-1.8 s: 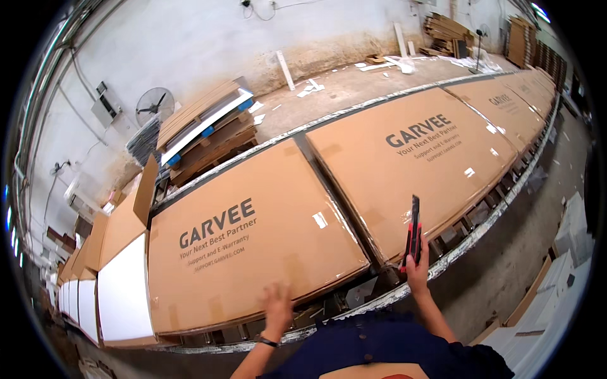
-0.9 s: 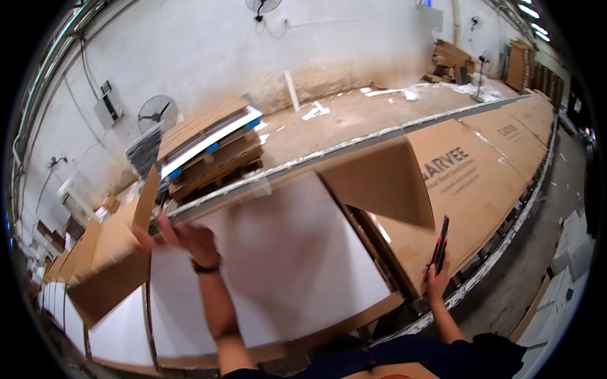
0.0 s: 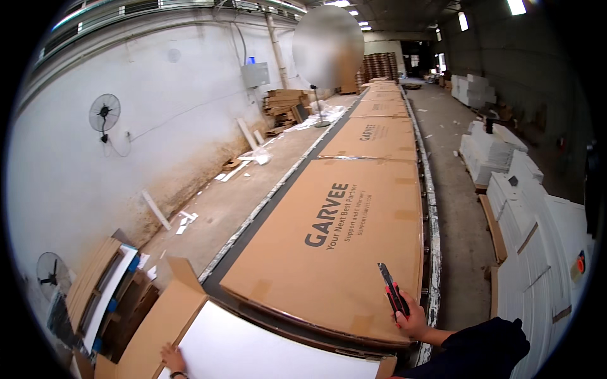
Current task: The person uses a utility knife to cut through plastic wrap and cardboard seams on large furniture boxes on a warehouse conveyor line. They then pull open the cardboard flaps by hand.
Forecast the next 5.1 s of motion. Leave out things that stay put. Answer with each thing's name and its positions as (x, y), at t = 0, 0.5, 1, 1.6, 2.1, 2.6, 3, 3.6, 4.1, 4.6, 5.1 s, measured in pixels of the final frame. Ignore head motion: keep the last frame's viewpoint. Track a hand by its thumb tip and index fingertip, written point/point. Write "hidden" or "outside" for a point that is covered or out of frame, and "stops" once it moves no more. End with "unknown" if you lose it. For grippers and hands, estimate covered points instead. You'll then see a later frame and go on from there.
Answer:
red and black utility knife: (394, 293) (367, 302) (382, 305) (382, 305) (382, 305) (382, 305) (382, 305) (382, 305) (382, 305) (360, 300) (338, 282)
large GARVEE cardboard box: (251, 351) outside stops
left hand: (177, 354)/(168, 348) outside (536, 332)/(533, 300) unknown
right hand: (396, 313)/(399, 291) (374, 310)/(371, 291) unknown

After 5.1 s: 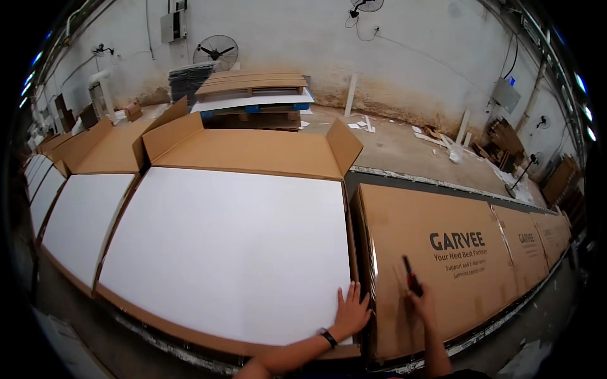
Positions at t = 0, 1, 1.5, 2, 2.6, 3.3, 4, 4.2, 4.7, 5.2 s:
red and black utility knife: (412, 279) (379, 265) (375, 365) (369, 369) (369, 364) outside (499, 310) (503, 308) (436, 352) (360, 377)
left hand: (369, 310)/(367, 293) (362, 283)/(357, 263) (362, 306)/(372, 292) (365, 309)/(366, 311) (365, 308)/(363, 311) (355, 308)/(354, 312) (347, 309)/(346, 315) (348, 311)/(346, 316) (355, 308)/(358, 310) (356, 304)/(358, 307)
right hand: (406, 292)/(413, 283) (382, 270)/(377, 268) outside/(378, 365) (357, 378)/(372, 367) (358, 375)/(372, 361) outside/(372, 377) (496, 307)/(500, 303) (502, 306)/(505, 302) (432, 354)/(439, 341) outside/(368, 369)

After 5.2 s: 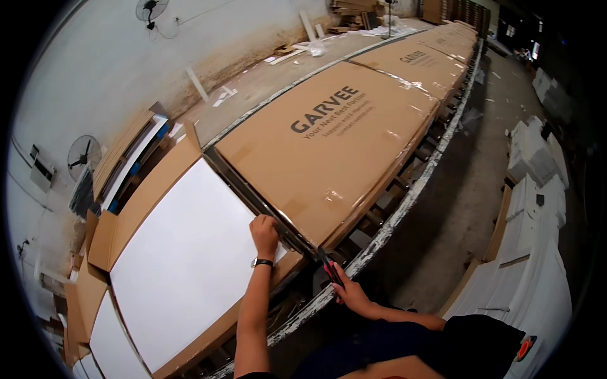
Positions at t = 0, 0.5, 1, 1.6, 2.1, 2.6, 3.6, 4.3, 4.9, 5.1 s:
red and black utility knife: (332, 272) (348, 253) (414, 153) (443, 111) (486, 130) (421, 85) (377, 75) (440, 106) (448, 137) (444, 124)
left hand: (270, 221)/(274, 222) (264, 229)/(270, 227) (378, 174)/(370, 156) (383, 173)/(384, 168) (435, 124)/(433, 112) (430, 121)/(420, 110) (430, 120)/(421, 113) (424, 133)/(423, 124) (411, 135)/(406, 132) (410, 136)/(407, 135)
right hand: (332, 284)/(336, 261) (364, 263)/(348, 247) (425, 158)/(415, 153) (452, 119)/(441, 111) (488, 136)/(487, 129) (429, 91)/(427, 87) (375, 74)/(378, 77) (447, 114)/(440, 105) (453, 144)/(449, 133) (449, 135)/(447, 123)

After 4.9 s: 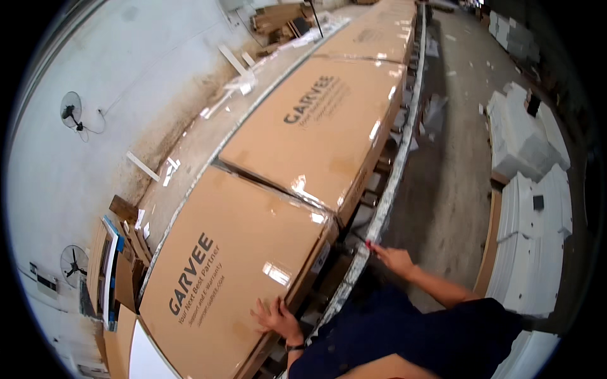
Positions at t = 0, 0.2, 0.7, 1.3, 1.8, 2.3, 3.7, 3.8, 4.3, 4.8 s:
red and black utility knife: (370, 245) (357, 232) (354, 243) (357, 250) (353, 240) (360, 248) (356, 238) (356, 234) (349, 245) (354, 212)
left hand: (280, 303)/(274, 299) (280, 303)/(278, 299) (278, 305)/(276, 301) (279, 306)/(277, 301) (279, 303)/(279, 299) (283, 311)/(283, 308) (278, 318)/(277, 312) (273, 319)/(276, 311) (271, 323)/(277, 311) (269, 325)/(275, 309)
right hand: (379, 254)/(371, 240) (369, 246)/(362, 232) (362, 257)/(360, 240) (371, 260)/(360, 244) (367, 253)/(355, 237) (376, 259)/(362, 245) (364, 235)/(365, 241) (365, 231)/(366, 237) (373, 249)/(354, 239) (374, 212)/(355, 214)

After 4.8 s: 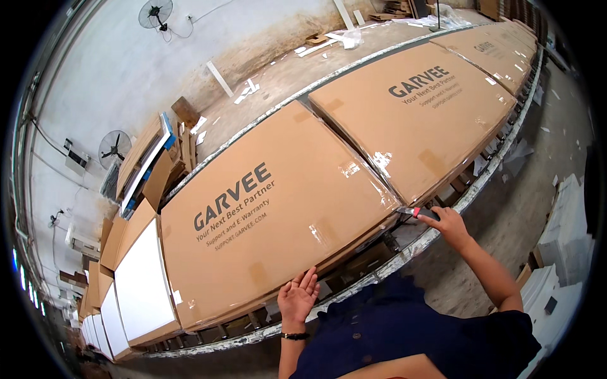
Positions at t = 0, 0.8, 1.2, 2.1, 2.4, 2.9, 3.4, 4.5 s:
red and black utility knife: (420, 213) (441, 194) (395, 205) (412, 216) (423, 232) (420, 212) (409, 213) (405, 233)
large GARVEE cardboard box: (270, 213) (251, 224) (248, 224) (275, 212) (271, 213) (267, 211) (270, 206) (284, 203)
left hand: (287, 282)/(301, 269) (294, 277)/(290, 270) (281, 274)/(294, 273) (305, 288)/(287, 287) (296, 284)/(280, 283) (292, 282)/(275, 271) (271, 282)/(270, 260) (324, 248)/(324, 222)
right hand: (437, 223)/(421, 216) (452, 205)/(440, 185) (393, 216)/(392, 193) (414, 219)/(413, 210) (430, 246)/(429, 227) (438, 217)/(423, 208) (424, 225)/(410, 207) (415, 247)/(410, 231)

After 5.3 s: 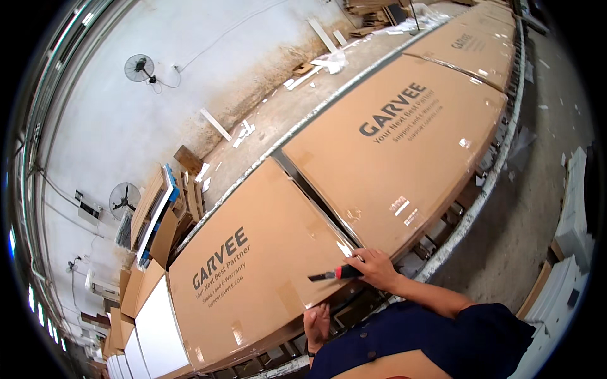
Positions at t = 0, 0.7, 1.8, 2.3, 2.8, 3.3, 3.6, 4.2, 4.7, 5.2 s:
red and black utility knife: (340, 273) (345, 260) (349, 223) (381, 258) (345, 212) (352, 228) (375, 221) (431, 200) (426, 190) (433, 188)
large GARVEE cardboard box: (256, 265) (253, 263) (258, 267) (258, 273) (259, 271) (256, 269) (264, 271) (258, 257) (238, 234) (251, 257)
left hand: (312, 313)/(310, 294) (311, 305)/(313, 292) (317, 295)/(317, 289) (319, 291)/(321, 284) (320, 292)/(323, 285) (318, 293)/(316, 286) (322, 293)/(319, 288) (206, 193)/(180, 177) (236, 163)/(222, 151) (263, 180)/(256, 177)
right hand: (356, 272)/(345, 259) (358, 272)/(345, 246) (345, 223)/(344, 226) (370, 248)/(376, 249) (334, 212)/(335, 216) (340, 228)/(344, 230) (375, 261)/(376, 257) (437, 207)/(432, 188) (428, 197)/(432, 184) (429, 197)/(439, 182)

